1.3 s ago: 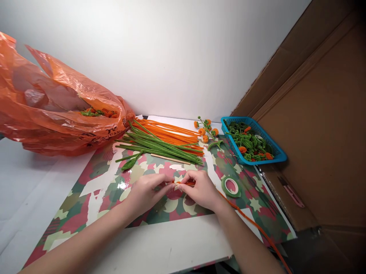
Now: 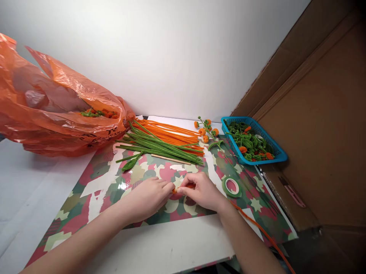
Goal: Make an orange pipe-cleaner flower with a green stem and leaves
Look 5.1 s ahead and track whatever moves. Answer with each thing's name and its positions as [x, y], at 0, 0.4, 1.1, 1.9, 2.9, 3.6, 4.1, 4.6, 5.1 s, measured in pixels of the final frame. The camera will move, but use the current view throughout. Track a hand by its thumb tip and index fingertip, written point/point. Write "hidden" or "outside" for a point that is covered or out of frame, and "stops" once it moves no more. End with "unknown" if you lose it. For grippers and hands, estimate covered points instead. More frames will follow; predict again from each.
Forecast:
orange pipe cleaner: [238, 209] [252, 222] [257, 227] [249, 214] [230, 199] [227, 195] [220, 187] [220, 187] [218, 195]
wooden stick: hidden hidden hidden [184, 192] [181, 185] [180, 184] [179, 178] [182, 170] [183, 165]
left hand: [165, 192]/[165, 200] [171, 190]/[170, 196] [173, 197]/[184, 198] [174, 195]/[179, 195] [173, 190]/[181, 191] [172, 185]/[172, 191] [168, 179]/[167, 189] [167, 176]/[167, 184] [169, 176]/[169, 184]
right hand: [178, 191]/[183, 193] [179, 192]/[185, 195] [178, 194]/[184, 196] [183, 187]/[186, 194] [180, 178]/[182, 187] [178, 177]/[178, 182] [179, 177]/[177, 179] [180, 177]/[177, 179] [178, 179]/[173, 183]

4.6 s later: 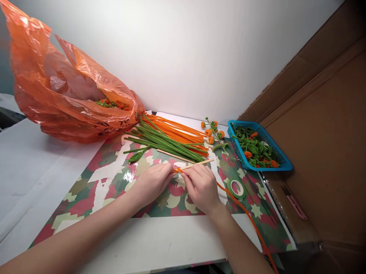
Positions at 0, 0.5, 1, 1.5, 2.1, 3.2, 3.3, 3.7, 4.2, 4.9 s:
orange pipe cleaner: [223, 188] [221, 196] [236, 207] [243, 215] [246, 222] [222, 202] [221, 201] [174, 184] [173, 199] [177, 174]
wooden stick: [186, 167] [188, 163] [195, 171] [194, 204] [185, 196] [187, 167] [188, 165] [193, 188] [189, 212] [185, 172]
left hand: [172, 172]/[170, 179] [173, 172]/[172, 180] [177, 178]/[168, 191] [176, 193]/[159, 203] [173, 188]/[159, 196] [173, 168]/[164, 181] [172, 167]/[162, 180] [174, 180]/[158, 188] [173, 195]/[152, 198] [172, 171]/[160, 182]
right hand: [184, 174]/[181, 176] [183, 175]/[177, 179] [183, 178]/[185, 183] [176, 193]/[183, 195] [181, 185]/[178, 191] [182, 176]/[176, 174] [182, 177]/[176, 175] [178, 186]/[186, 188] [177, 198]/[189, 195] [182, 181]/[179, 188]

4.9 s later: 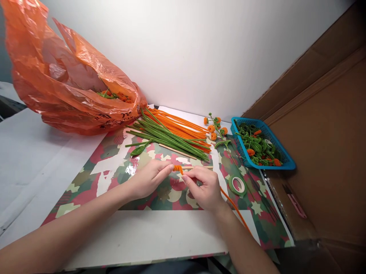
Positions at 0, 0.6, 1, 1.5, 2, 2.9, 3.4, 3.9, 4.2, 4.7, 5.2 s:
orange pipe cleaner: [179, 169] [175, 184] [176, 183] [180, 167] [179, 178] [179, 176] [181, 166] [182, 185] [183, 191] [184, 165] [182, 175]
wooden stick: [188, 167] [195, 193] [186, 190] [190, 165] [196, 182] [187, 177] [193, 163] [200, 189] [195, 195] [193, 165] [197, 174]
left hand: [174, 165]/[162, 176] [176, 177]/[157, 183] [174, 177]/[156, 183] [173, 165]/[163, 178] [176, 170]/[158, 181] [175, 173]/[160, 181] [173, 162]/[162, 178] [178, 177]/[158, 190] [179, 185]/[160, 198] [174, 163]/[166, 177] [174, 168]/[157, 182]
right hand: [184, 176]/[181, 183] [179, 186]/[186, 189] [182, 181]/[189, 187] [187, 173]/[183, 176] [185, 185]/[186, 187] [186, 174]/[187, 181] [190, 172]/[188, 177] [188, 185]/[189, 186] [190, 180]/[192, 182] [194, 169]/[193, 175] [190, 179]/[192, 182]

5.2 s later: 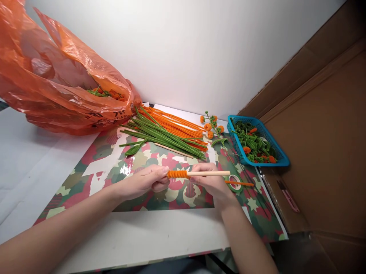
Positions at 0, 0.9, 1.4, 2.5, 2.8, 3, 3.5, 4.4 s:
orange pipe cleaner: [178, 174] [179, 172] [178, 163] [174, 174] [178, 165] [178, 163] [178, 163] [179, 170]
wooden stick: [193, 174] [185, 172] [190, 160] [180, 174] [184, 165] [186, 162] [189, 160] [191, 169]
left hand: [170, 168]/[153, 182] [171, 169]/[161, 181] [167, 159]/[157, 175] [167, 171]/[150, 179] [167, 165]/[156, 174] [166, 164]/[157, 175] [164, 163]/[157, 178] [171, 166]/[152, 178]
right hand: [186, 178]/[188, 182] [184, 173]/[184, 176] [187, 169]/[185, 171] [182, 171]/[182, 178] [186, 167]/[183, 168] [188, 167]/[182, 164] [186, 167]/[185, 167] [186, 173]/[187, 169]

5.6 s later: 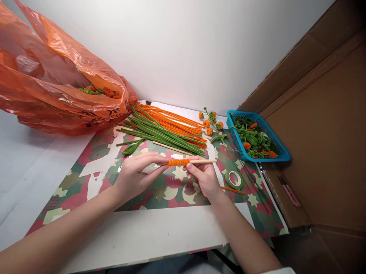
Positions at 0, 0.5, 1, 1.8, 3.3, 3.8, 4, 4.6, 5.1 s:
orange pipe cleaner: [179, 162] [178, 165] [177, 164] [177, 164] [177, 166] [179, 163] [178, 163] [174, 165] [169, 174]
wooden stick: [191, 162] [190, 162] [189, 161] [187, 162] [188, 162] [190, 160] [188, 161] [187, 164] [183, 174]
left hand: [166, 165]/[169, 164] [171, 168]/[171, 171] [163, 168]/[165, 171] [163, 171]/[168, 170] [173, 170]/[168, 173] [169, 168]/[173, 166] [168, 166]/[171, 166] [170, 169]/[175, 165] [171, 164]/[160, 177]
right hand: [187, 163]/[186, 162] [183, 167]/[183, 166] [183, 163]/[183, 164] [184, 163]/[181, 165] [180, 167]/[179, 169] [183, 161]/[183, 163] [182, 163]/[182, 166] [177, 167]/[177, 168] [173, 178]/[170, 186]

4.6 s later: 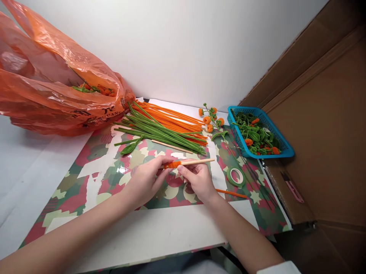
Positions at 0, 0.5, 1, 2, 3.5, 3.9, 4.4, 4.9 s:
orange pipe cleaner: [173, 164] [169, 173] [167, 184] [157, 162] [156, 188] [159, 192] [166, 169] [160, 186]
wooden stick: [186, 163] [183, 173] [177, 195] [170, 159] [169, 206] [169, 203] [175, 171] [174, 198]
left hand: [170, 168]/[174, 164] [170, 163]/[159, 177] [167, 176]/[153, 185] [156, 150]/[148, 169] [166, 169]/[141, 181] [162, 177]/[141, 183] [160, 158]/[145, 172] [161, 168]/[142, 181]
right hand: [177, 166]/[177, 167] [173, 178]/[170, 185] [179, 176]/[178, 182] [171, 182]/[164, 184] [160, 206]/[180, 210] [173, 181]/[190, 191] [168, 185]/[178, 198] [165, 192]/[179, 201]

